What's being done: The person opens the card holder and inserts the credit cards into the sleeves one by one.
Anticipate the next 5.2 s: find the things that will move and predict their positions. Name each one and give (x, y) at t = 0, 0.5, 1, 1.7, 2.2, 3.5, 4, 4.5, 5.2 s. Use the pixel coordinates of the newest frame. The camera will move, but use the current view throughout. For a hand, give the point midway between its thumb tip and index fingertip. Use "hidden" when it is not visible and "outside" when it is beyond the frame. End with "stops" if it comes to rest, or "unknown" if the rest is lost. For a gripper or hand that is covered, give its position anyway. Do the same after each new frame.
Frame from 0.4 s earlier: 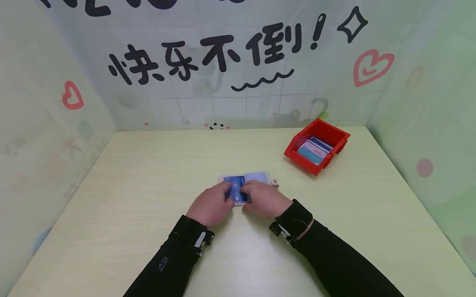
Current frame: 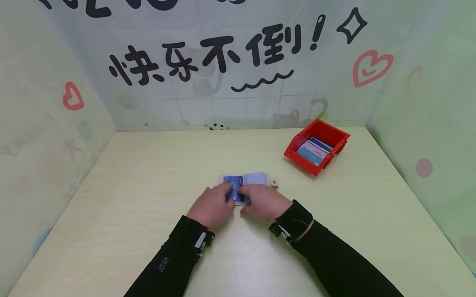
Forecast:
left hand: (230, 190) (231, 190) (230, 187) (227, 182) stops
right hand: (236, 202) (234, 202) (234, 194) (271, 158) (300, 144) unknown

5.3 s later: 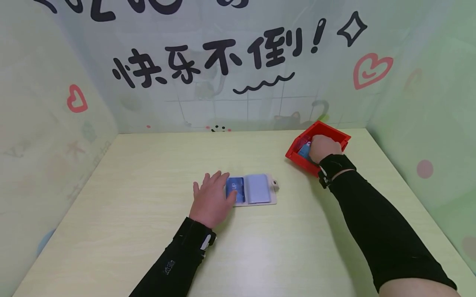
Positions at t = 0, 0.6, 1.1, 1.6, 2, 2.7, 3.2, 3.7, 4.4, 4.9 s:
teal credit card: (305, 153) (311, 149) (313, 141) (294, 146) (280, 158) (256, 174) (248, 181) (242, 184) stops
right hand: (307, 152) (308, 142) (311, 135) (295, 139) (282, 151) (260, 167) (251, 173) (261, 169) (258, 185) (258, 184)

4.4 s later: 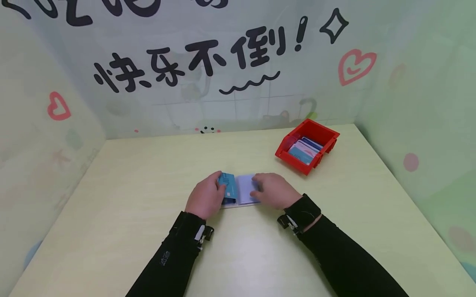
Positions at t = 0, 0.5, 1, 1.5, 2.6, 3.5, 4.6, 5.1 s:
teal credit card: (228, 186) (230, 187) (231, 188) (231, 189) (233, 189) (236, 188) (242, 189) (246, 191)
left hand: (221, 177) (223, 178) (224, 178) (224, 179) (227, 180) (229, 184) (237, 188) (242, 188)

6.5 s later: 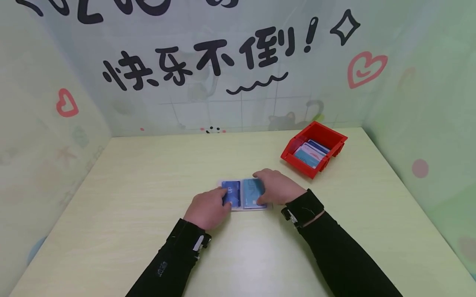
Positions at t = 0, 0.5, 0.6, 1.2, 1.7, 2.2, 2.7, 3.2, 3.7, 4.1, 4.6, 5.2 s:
right hand: (251, 188) (251, 190) (251, 190) (251, 189) (252, 191) (253, 189) (254, 191) (248, 190) (248, 186) (252, 186) (251, 180) (244, 175)

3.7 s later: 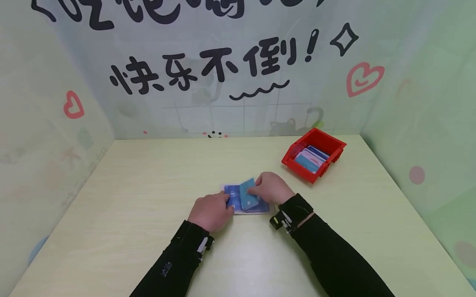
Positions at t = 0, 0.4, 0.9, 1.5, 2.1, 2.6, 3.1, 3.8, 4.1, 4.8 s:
teal credit card: (249, 194) (253, 193) (253, 193) (248, 192) (243, 193) (240, 193) (233, 196) stops
right hand: (249, 190) (254, 189) (252, 183) (245, 178) (238, 180) (235, 182) (233, 190) (240, 182) (274, 161) (305, 165)

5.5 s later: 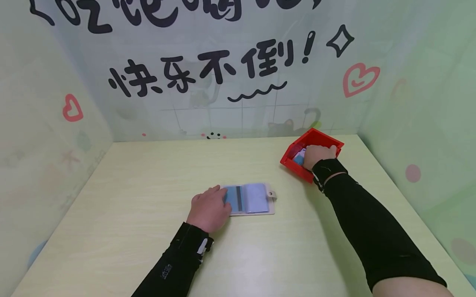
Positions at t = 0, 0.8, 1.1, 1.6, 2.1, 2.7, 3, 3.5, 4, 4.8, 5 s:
teal credit card: (299, 159) (299, 159) (300, 159) (304, 160) (305, 158) (294, 154) (281, 164) (267, 172) (259, 181) (250, 193) (248, 194)
left hand: (225, 195) (225, 195) (225, 195) (225, 196) (225, 196) (224, 195) (225, 193) (226, 191) (227, 196) (228, 204) (228, 205)
right hand: (302, 166) (303, 165) (303, 165) (305, 161) (307, 154) (294, 147) (281, 156) (268, 165) (260, 174) (248, 186) (246, 188)

